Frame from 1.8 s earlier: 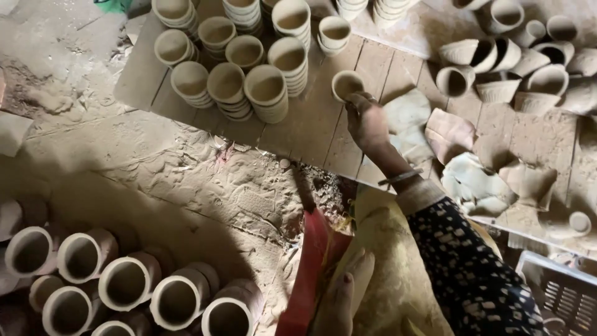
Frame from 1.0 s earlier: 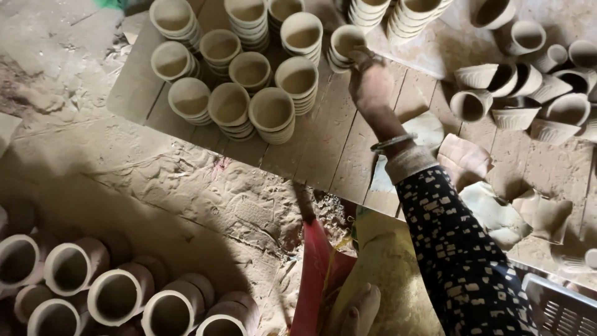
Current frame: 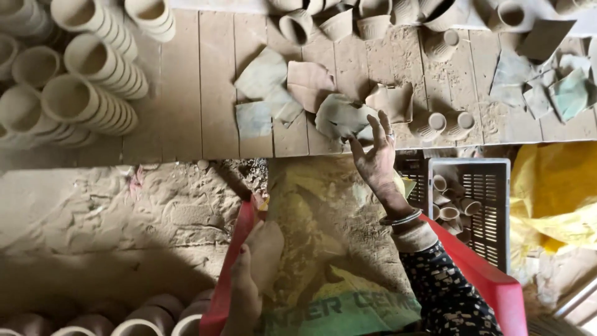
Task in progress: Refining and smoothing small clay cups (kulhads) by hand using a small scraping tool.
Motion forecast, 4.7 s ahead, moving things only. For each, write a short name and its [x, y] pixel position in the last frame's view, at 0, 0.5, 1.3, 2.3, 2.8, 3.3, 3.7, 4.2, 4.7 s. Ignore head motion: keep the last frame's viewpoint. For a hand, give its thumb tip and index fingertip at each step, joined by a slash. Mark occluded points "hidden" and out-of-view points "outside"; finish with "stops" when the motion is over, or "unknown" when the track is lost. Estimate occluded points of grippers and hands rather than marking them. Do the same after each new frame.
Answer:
small ribbed clay cup: [285, 4] [285, 4] [382, 133] [415, 262] [421, 219] [467, 207] [466, 208] [468, 205] [464, 210]
blue and beige sandpaper piece: [264, 252] [267, 255] [272, 258] [285, 260] [305, 262] [309, 124] [288, 95] [304, 122] [304, 122]
right hand: [352, 140]/[369, 116] [314, 80]/[325, 47] [399, 150]/[385, 151] [429, 213]/[385, 240] [443, 188]/[406, 201] [481, 188]/[453, 188] [475, 191]/[449, 192] stops

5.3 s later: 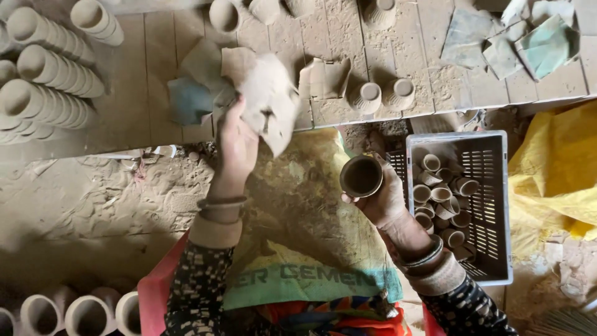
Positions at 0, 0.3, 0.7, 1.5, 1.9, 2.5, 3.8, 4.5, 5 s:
small ribbed clay cup: [361, 176] [352, 180] [354, 201] [363, 214] [356, 217] [347, 207] [342, 242] [350, 249] [341, 224]
worn pale grey-green sandpaper piece: [271, 101] [324, 162] [346, 197] [359, 197] [346, 202] [326, 192] [303, 197] [308, 207] [302, 199]
left hand: [255, 106]/[270, 102] [308, 176]/[318, 167] [356, 236]/[358, 215] [359, 232]/[360, 218] [364, 252]/[363, 235] [346, 231]/[349, 222] [274, 205]/[278, 193] [299, 229]/[296, 221] [297, 231]/[294, 213]
right hand: [382, 156]/[356, 162] [374, 161]/[348, 160] [356, 186]/[340, 185] [362, 206]/[355, 194] [348, 207]/[345, 200] [351, 197]/[341, 186] [341, 218]/[315, 223] [353, 257]/[332, 235] [346, 207]/[328, 211]

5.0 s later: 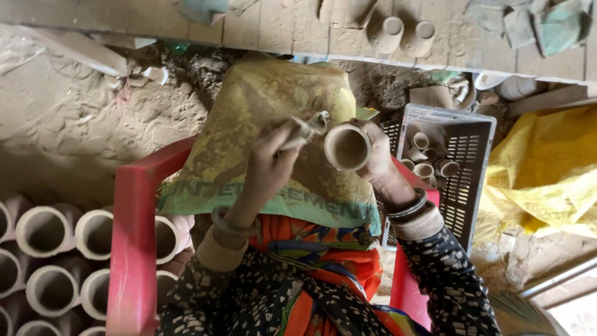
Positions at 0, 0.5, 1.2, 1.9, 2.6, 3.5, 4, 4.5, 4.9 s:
small ribbed clay cup: [347, 147] [347, 146] [347, 141] [360, 146] [385, 140] hidden hidden hidden hidden
worn pale grey-green sandpaper piece: [306, 131] [326, 137] [325, 127] [352, 149] [296, 121] [327, 131] [329, 137] hidden hidden
left hand: [305, 140]/[307, 120] [341, 169]/[349, 151] [346, 154]/[346, 145] [348, 151]/[353, 140] [301, 145]/[316, 137] [362, 175]/[375, 139] [352, 166]/[366, 146] [361, 175]/[372, 156] [360, 151]/[369, 135]
right hand: [357, 129]/[336, 134] [354, 129]/[338, 127] [357, 112]/[342, 125] [361, 132]/[348, 123] [405, 117]/[370, 121] [344, 142]/[329, 134] [336, 149]/[333, 144] [332, 155]/[336, 160] [337, 159]/[336, 151]

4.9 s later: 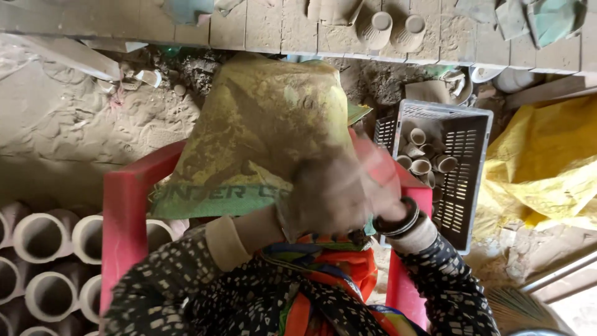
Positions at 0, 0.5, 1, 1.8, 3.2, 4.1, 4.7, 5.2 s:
small ribbed clay cup: hidden hidden hidden hidden hidden [317, 179] [320, 180] [360, 159]
worn pale grey-green sandpaper piece: hidden hidden hidden hidden hidden [303, 175] [288, 179] [276, 161]
left hand: [349, 152]/[357, 135] [361, 157]/[377, 130] [325, 141]/[331, 117] [327, 152]/[338, 121] [328, 153]/[342, 133] [314, 133]/[331, 130] [305, 153]/[322, 145] [275, 152]/[291, 138]
right hand: [327, 160]/[325, 153] [337, 159]/[330, 157] [327, 151]/[319, 152] [313, 163]/[311, 155] [323, 158]/[321, 155] [315, 167]/[308, 149] [318, 182]/[314, 160] [375, 127]/[338, 155]

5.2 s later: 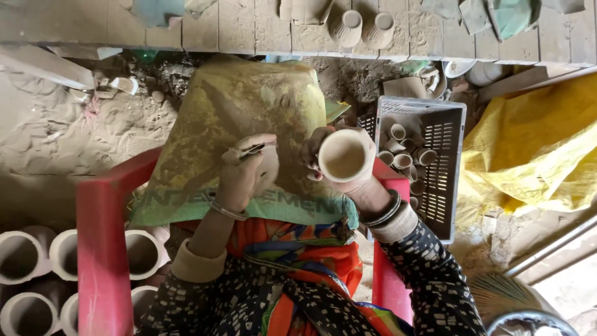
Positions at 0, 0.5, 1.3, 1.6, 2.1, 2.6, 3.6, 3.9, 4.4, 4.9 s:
small ribbed clay cup: [343, 157] [328, 168] hidden hidden [330, 165] [322, 159] [328, 147] [342, 134] [333, 115] [299, 125]
worn pale grey-green sandpaper piece: [261, 163] [279, 159] [302, 136] [300, 130] [263, 152] [293, 151] [291, 122] [328, 156] [266, 150] [267, 155]
left hand: [260, 154]/[274, 139] [287, 149]/[290, 130] [342, 178]/[346, 149] [327, 161]/[328, 131] [245, 143]/[252, 134] [322, 182]/[327, 160] [316, 161]/[329, 148] [326, 170]/[333, 163] [256, 144]/[265, 127] [255, 140]/[264, 118]
right hand: [357, 125]/[322, 155] [344, 141]/[311, 147] [330, 146]/[319, 139] [342, 142]/[323, 135] [346, 134]/[314, 141] [331, 141]/[317, 135] [339, 121]/[320, 130] [337, 137]/[335, 125] [364, 104]/[327, 104] [321, 130]/[314, 125]

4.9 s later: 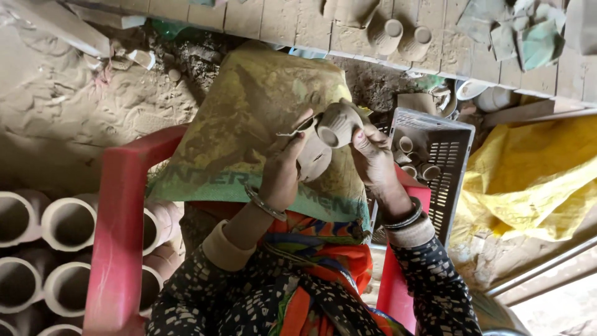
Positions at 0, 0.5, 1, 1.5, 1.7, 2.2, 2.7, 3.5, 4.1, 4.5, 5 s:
small ribbed clay cup: [339, 125] [342, 132] [325, 152] [343, 155] [343, 153] [346, 151] [336, 159] [328, 164] [343, 162] [336, 161] [344, 155]
worn pale grey-green sandpaper piece: [308, 149] [288, 148] [289, 172] [293, 161] [294, 159] [304, 160] [292, 158] [291, 162] [313, 152] [312, 157] [313, 159]
left hand: [301, 133]/[310, 113] [276, 134]/[288, 127] [289, 163]/[293, 127] [275, 157]/[294, 138] [285, 160]/[298, 138] [339, 187]/[338, 152] [294, 152]/[304, 128] [309, 156]/[309, 148] [331, 176]/[334, 154] [330, 181]/[333, 160] [333, 183]/[335, 157]
right hand: [360, 134]/[353, 128] [367, 134]/[351, 123] [334, 174]/[334, 150] [359, 170]/[351, 148] [366, 167]/[351, 141] [353, 167]/[349, 153] [351, 172]/[349, 164] [342, 176]/[334, 165] [349, 172]/[345, 167] [343, 167]/[335, 158] [350, 166]/[344, 158]

